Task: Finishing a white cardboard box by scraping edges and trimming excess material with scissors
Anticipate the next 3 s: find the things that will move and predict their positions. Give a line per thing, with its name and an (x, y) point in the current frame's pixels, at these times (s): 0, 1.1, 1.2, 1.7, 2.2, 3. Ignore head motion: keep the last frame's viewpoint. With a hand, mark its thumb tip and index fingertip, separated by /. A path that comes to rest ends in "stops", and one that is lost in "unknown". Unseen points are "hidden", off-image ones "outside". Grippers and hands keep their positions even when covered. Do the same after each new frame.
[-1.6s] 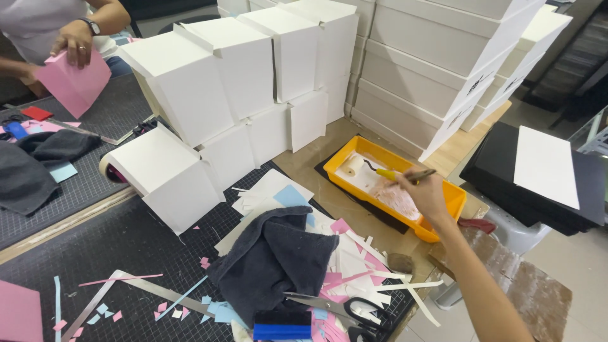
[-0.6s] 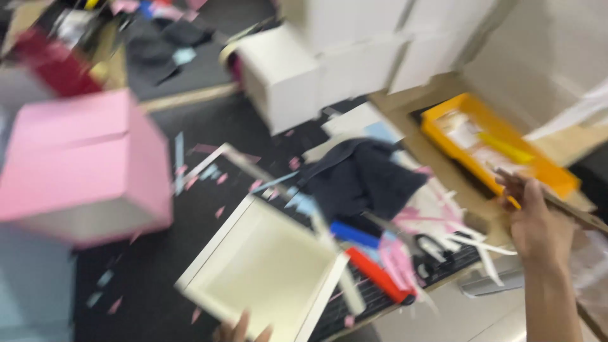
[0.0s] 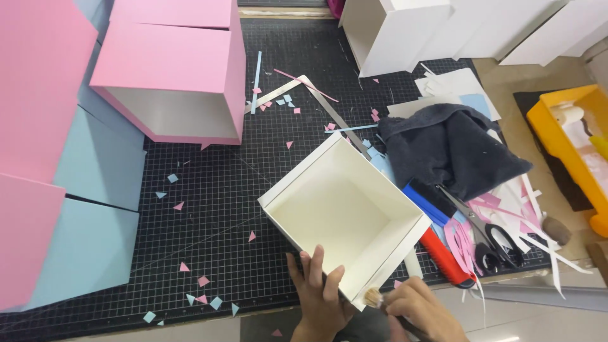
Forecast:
wooden glue brush: (399, 318) (515, 265) (495, 258) (491, 263) (414, 324) (394, 328)
left hand: (355, 305)/(340, 271) (351, 285)/(333, 275) (352, 297)/(335, 275) (354, 298)/(335, 273) (355, 295)/(341, 265) (352, 293)/(346, 263)
right hand: (388, 307)/(387, 320) (467, 242)/(465, 243) (449, 234)/(447, 238) (445, 238)/(439, 236) (387, 305)/(390, 325) (383, 322)/(386, 324)

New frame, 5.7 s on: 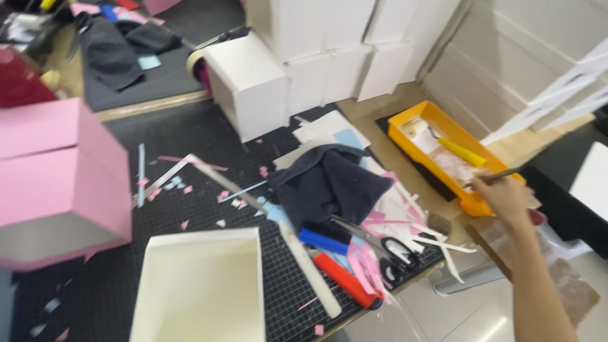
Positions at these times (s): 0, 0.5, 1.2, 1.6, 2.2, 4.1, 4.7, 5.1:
white cardboard box: hidden (245, 277) (248, 284) (245, 281) (251, 282) (237, 290) (248, 282) (228, 284)
wooden glue brush: (494, 177) (358, 287) outside (331, 307) outside (371, 264) outside (516, 195)
right hand: (476, 179)/(473, 185) (359, 276)/(355, 286) outside (327, 286)/(323, 288) (325, 336)/(320, 337) (348, 258)/(340, 259) outside (489, 187)/(496, 188)

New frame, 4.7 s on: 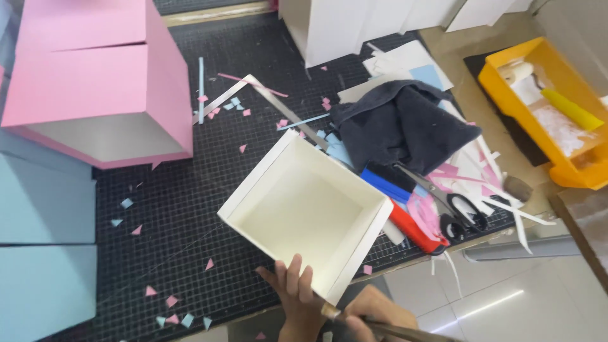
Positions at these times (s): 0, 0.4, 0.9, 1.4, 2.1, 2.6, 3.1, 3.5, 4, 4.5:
white cardboard box: (304, 217) (287, 215) (288, 213) (256, 206) (252, 210) (263, 216) (267, 217) (271, 216) (270, 211) (266, 219)
wooden glue brush: (389, 329) outside (604, 181) stops
white bone folder: (391, 231) (391, 231) (391, 231) (359, 180) (313, 307) (355, 200) (345, 220) stops
left hand: (324, 283)/(309, 272) (313, 275)/(286, 269) (355, 218)/(371, 179) (342, 219)/(336, 166) (302, 167)/(323, 154) (337, 260)/(332, 172) (336, 265)/(336, 174) (316, 247)/(326, 242) (300, 263)/(304, 268) (256, 295)/(263, 301)
right hand: (350, 314)/(349, 323) (606, 158)/outside (383, 227)/(376, 221) (368, 202)/(368, 191) (329, 315)/(308, 286) (365, 212)/(362, 193) (369, 281)/(341, 248) (343, 249)/(332, 243) (346, 236)/(332, 237) (294, 267)/(296, 279)

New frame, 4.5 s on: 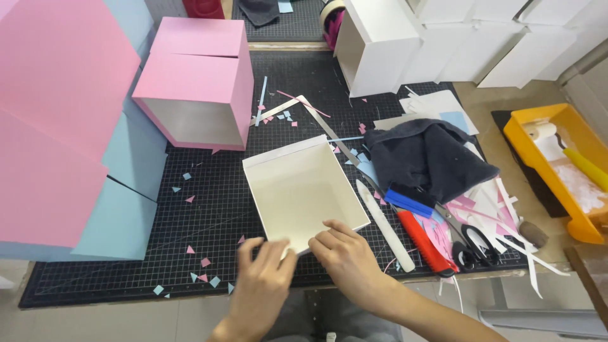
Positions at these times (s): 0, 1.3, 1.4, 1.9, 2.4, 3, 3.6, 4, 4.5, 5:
white cardboard box: (304, 197) (304, 184) (305, 184) (299, 187) (296, 185) (290, 191) (280, 203) (281, 197) stops
white bone folder: (385, 225) (317, 230) (315, 229) (355, 164) (379, 157) (372, 184) (354, 185) (345, 196) (347, 175) (310, 189)
left hand: (284, 255)/(289, 261) (313, 262)/(294, 275) (313, 263)/(294, 273) (318, 263)/(292, 263) (280, 218)/(225, 196) (333, 233)/(324, 216) (339, 221)/(335, 212) (309, 237)/(301, 218) (308, 255)/(296, 221) (306, 256)/(294, 221)
right hand: (319, 240)/(318, 251) (324, 271)/(333, 236) (322, 269)/(331, 236) (381, 205)/(370, 173) (386, 188)/(384, 170) (379, 232)/(382, 199) (363, 233)/(365, 206) (374, 242)/(352, 209) (372, 228)/(354, 193) (345, 231)/(327, 204)

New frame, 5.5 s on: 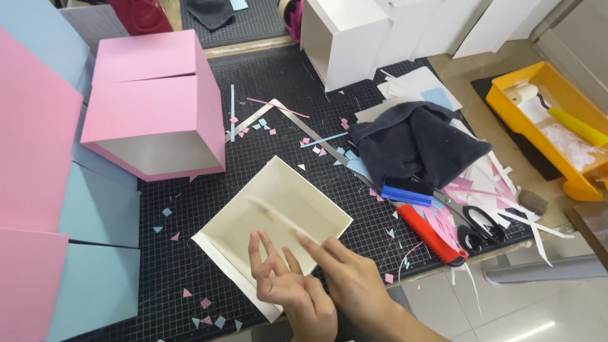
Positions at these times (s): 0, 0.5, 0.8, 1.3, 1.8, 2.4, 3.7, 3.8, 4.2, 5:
white cardboard box: (271, 236) (269, 238) (270, 235) (271, 238) (270, 236) (290, 232) (288, 200) (288, 200) (288, 204) (289, 198)
white bone folder: (287, 224) (322, 198) (334, 193) (342, 203) (353, 213) (396, 246) (352, 270) (344, 285) (369, 241) (371, 234)
left hand: (315, 304)/(282, 266) (310, 298)/(290, 266) (325, 259)/(320, 245) (335, 251)/(331, 238) (343, 251)/(330, 242) (268, 265)/(217, 283) (297, 258)/(211, 229) (296, 258)/(211, 230) (299, 261)/(214, 225) (305, 260)/(244, 223)
right hand: (340, 261)/(308, 231) (361, 242)/(338, 209) (361, 226)/(352, 206) (359, 240)/(352, 216) (350, 245)/(355, 221) (402, 264)/(381, 239) (351, 278)/(327, 248) (348, 284)/(321, 257) (361, 248)/(342, 223) (363, 224)/(339, 203)

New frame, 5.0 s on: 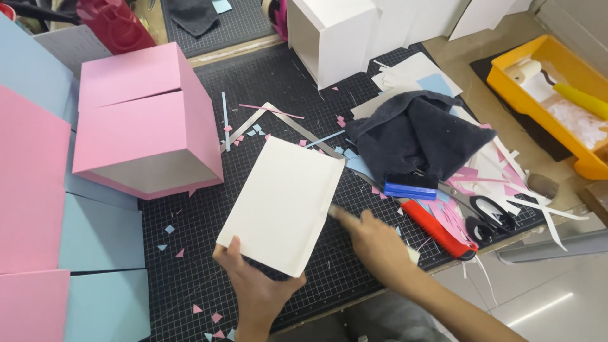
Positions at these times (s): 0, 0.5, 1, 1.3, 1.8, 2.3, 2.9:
white bone folder: (371, 232) (369, 230) (367, 226) (371, 219) (337, 282) (343, 282) (343, 283)
left hand: (304, 266)/(237, 236) (302, 263)/(237, 236) (297, 261)/(236, 233) (288, 255)/(226, 221) (287, 249)/(233, 216) (292, 246)/(241, 214) (294, 244)/(244, 214)
right hand: (362, 222)/(336, 203) (362, 218)/(332, 203) (356, 213)/(329, 196) (352, 222)/(334, 204) (335, 277)/(318, 261) (330, 274)/(318, 256) (320, 280)/(312, 263)

